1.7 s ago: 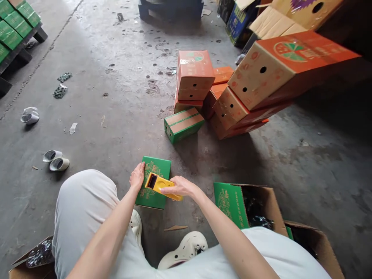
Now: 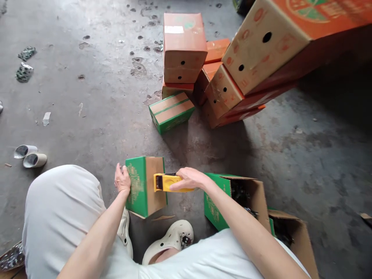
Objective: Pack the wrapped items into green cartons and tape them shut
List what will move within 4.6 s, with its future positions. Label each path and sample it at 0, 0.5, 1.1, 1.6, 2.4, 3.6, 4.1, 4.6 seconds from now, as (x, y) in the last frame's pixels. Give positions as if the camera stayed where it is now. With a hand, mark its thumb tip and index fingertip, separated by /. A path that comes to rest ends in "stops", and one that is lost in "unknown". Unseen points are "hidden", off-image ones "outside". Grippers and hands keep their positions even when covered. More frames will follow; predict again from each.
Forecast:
green carton with taped flaps: (145, 186) (134, 183) (143, 180) (143, 179) (143, 177) (117, 145) (100, 128) (100, 128)
yellow tape dispenser: (172, 183) (146, 192) (150, 192) (179, 204) (166, 193) (172, 180) (175, 176) (180, 178)
open green carton of wrapped items: (235, 201) (235, 201) (235, 201) (235, 201) (235, 201) (235, 201) (235, 201) (237, 213)
left hand: (125, 166)/(120, 163) (123, 171)/(119, 170) (137, 161)/(136, 161) unknown
right hand: (171, 188)/(181, 185) (145, 194)/(157, 191) (152, 195)/(162, 197) (180, 206)/(189, 210) (163, 186)/(168, 188) (122, 169)/(119, 167) (181, 179)/(180, 180) (223, 182)/(235, 183)

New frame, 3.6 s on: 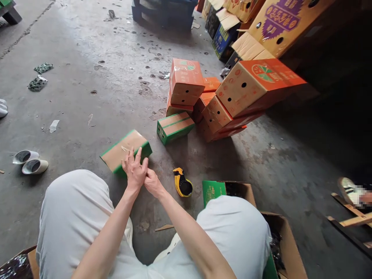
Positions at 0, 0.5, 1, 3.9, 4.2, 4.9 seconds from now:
green carton with taped flaps: (126, 153) (112, 138) stops
yellow tape dispenser: (183, 183) (180, 183) (183, 185) (157, 144) (163, 146) (158, 152)
open green carton of wrapped items: (229, 193) (229, 193) (237, 211) (166, 193) stops
open green carton of wrapped items: hidden hidden hidden hidden (255, 231) outside
left hand: (143, 157)/(138, 148) (161, 169)/(162, 165) (173, 192)/(177, 191) (160, 150)/(160, 151) (164, 158)/(162, 156) (162, 164)/(160, 162)
right hand: (140, 173)/(135, 172) (186, 185)/(185, 187) (223, 186)/(231, 187) unknown

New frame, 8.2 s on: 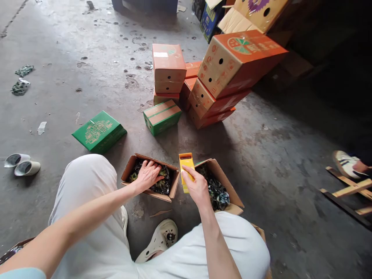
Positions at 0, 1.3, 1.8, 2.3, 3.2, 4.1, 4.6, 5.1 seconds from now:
yellow tape dispenser: (187, 171) (184, 169) (180, 168) (180, 164) stops
left hand: (165, 176)/(161, 170) (129, 166)/(137, 152) (145, 171)/(141, 155) (145, 167)/(141, 158) (143, 169)/(149, 162) unknown
right hand: (183, 171)/(180, 167) (176, 175)/(174, 166) (168, 177)/(169, 166) (163, 177)/(163, 170) (165, 171)/(162, 168) (164, 171)/(161, 168) stops

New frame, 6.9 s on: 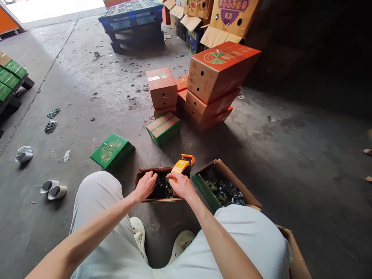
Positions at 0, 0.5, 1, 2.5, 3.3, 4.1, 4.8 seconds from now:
left hand: (154, 182)/(156, 180) (154, 188)/(161, 178) (165, 191)/(170, 177) unknown

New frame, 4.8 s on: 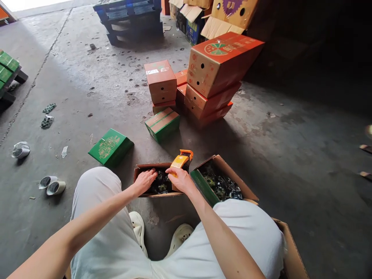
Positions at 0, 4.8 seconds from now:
yellow tape dispenser: (180, 163) (215, 171)
left hand: (151, 178)/(156, 177) (156, 182)/(158, 187)

